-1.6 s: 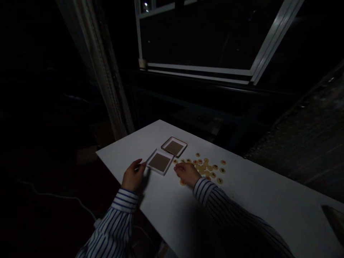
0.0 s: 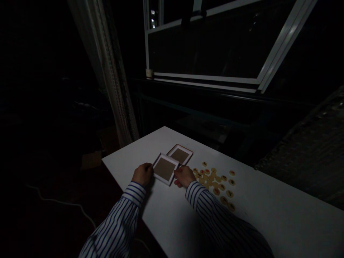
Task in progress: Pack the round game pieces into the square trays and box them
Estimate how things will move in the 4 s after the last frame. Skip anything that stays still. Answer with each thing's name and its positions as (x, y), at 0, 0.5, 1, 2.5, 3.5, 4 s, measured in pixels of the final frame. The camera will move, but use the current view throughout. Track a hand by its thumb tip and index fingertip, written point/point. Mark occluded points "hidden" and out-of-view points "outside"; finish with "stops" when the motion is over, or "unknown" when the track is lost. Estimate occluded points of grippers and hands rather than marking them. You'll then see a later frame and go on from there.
white square tray with brown bottom: (164, 169) (166, 163) (178, 160) (219, 168) (250, 180) (266, 189)
left hand: (152, 167)/(154, 167) (154, 163)/(154, 161) (164, 162)/(163, 158) (204, 171)/(201, 164) (234, 183)/(227, 172) (246, 190)/(238, 178)
right hand: (173, 171)/(174, 175) (177, 168)/(178, 168) (190, 167)/(191, 166) (238, 176)/(237, 174) (276, 192)/(272, 189) (299, 206)/(292, 201)

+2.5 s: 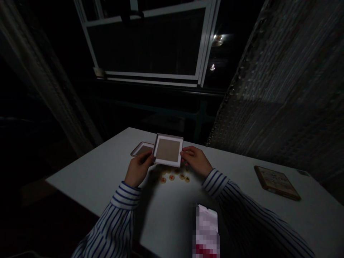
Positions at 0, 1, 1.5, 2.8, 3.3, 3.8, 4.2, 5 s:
white square tray with brown bottom: (168, 150) (191, 153) (203, 156) (224, 166) (225, 170) (225, 173) (225, 175) (225, 181)
left hand: (154, 156)/(155, 151) (177, 158)/(175, 153) (186, 161)/(184, 155) (206, 171)/(204, 165) (208, 176)/(207, 170) (208, 180)/(209, 174) (209, 181)/(210, 176) (208, 185)/(210, 181)
right hand: (181, 153)/(182, 151) (204, 156)/(204, 155) (216, 161)/(215, 159) (237, 179)/(234, 174) (238, 182)/(235, 177) (238, 186)/(235, 181) (237, 187)/(234, 182) (236, 190)/(232, 187)

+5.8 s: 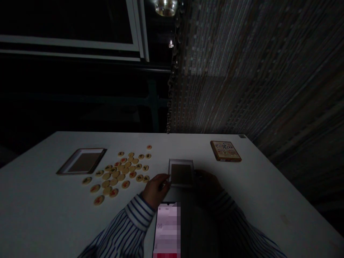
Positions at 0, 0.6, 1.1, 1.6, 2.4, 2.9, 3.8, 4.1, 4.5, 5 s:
round wooden game piece: (146, 178) (146, 178) (146, 178) (146, 178) (146, 178) (146, 178) (146, 178) (147, 175) (151, 174) (162, 174)
left hand: (168, 183)/(171, 177) (170, 185)/(172, 177) (171, 185)/(172, 177) (165, 180)/(166, 172) (143, 177)/(143, 167) (146, 184)/(146, 174) (147, 181)/(147, 174) (148, 179)/(149, 170) (152, 178)/(153, 169) (163, 178)/(165, 170)
right hand: (194, 176)/(190, 173) (194, 176)/(190, 172) (194, 176)/(189, 172) (202, 170)/(199, 165) (170, 168)/(166, 165) (163, 176)/(160, 172) (164, 177)/(160, 173) (165, 176)/(161, 171) (171, 176)/(167, 171) (185, 176)/(179, 173)

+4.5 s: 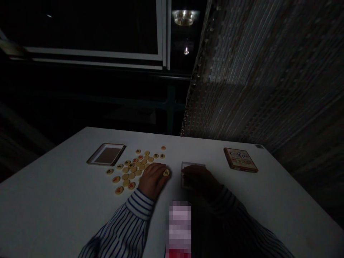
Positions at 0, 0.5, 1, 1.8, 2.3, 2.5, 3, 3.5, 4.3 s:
round wooden game piece: (167, 173) (178, 174) (187, 174) (193, 181) (193, 183) (193, 183) (194, 183) (195, 185) (194, 188)
left hand: (167, 176)/(168, 168) (178, 178)/(180, 170) (187, 178)/(189, 171) (194, 186)/(194, 178) (193, 187)/(193, 180) (194, 189)/(193, 180) (194, 188)/(195, 178) (193, 183)/(193, 180) (193, 185)/(193, 183)
right hand: (185, 177)/(182, 172) (199, 178)/(194, 175) (206, 181)/(200, 175) (199, 182)/(195, 180) (197, 185)/(194, 182) (197, 186)/(194, 182) (198, 184)/(195, 180) (198, 185)/(194, 181) (197, 187)/(192, 183)

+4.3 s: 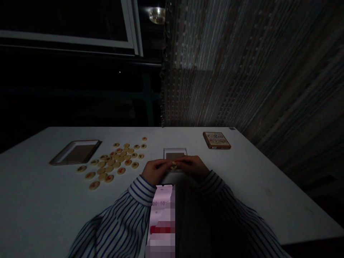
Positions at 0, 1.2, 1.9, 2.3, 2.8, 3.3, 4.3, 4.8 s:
round wooden game piece: (174, 166) (172, 162) (172, 164) (173, 164) (173, 164) (173, 163) (179, 160) (184, 156)
left hand: (172, 164)/(173, 163) (171, 161)/(171, 161) (173, 165)/(171, 163) (172, 163)/(171, 164) (172, 163)/(172, 164) (172, 162)/(172, 163) (163, 164)/(162, 160) (163, 166)/(164, 160)
right hand: (176, 164)/(172, 162) (175, 163)/(174, 160) (175, 165)/(172, 162) (175, 164)/(172, 163) (176, 164)/(173, 161) (174, 168)/(172, 160) (180, 165)/(178, 157) (186, 160)/(183, 154)

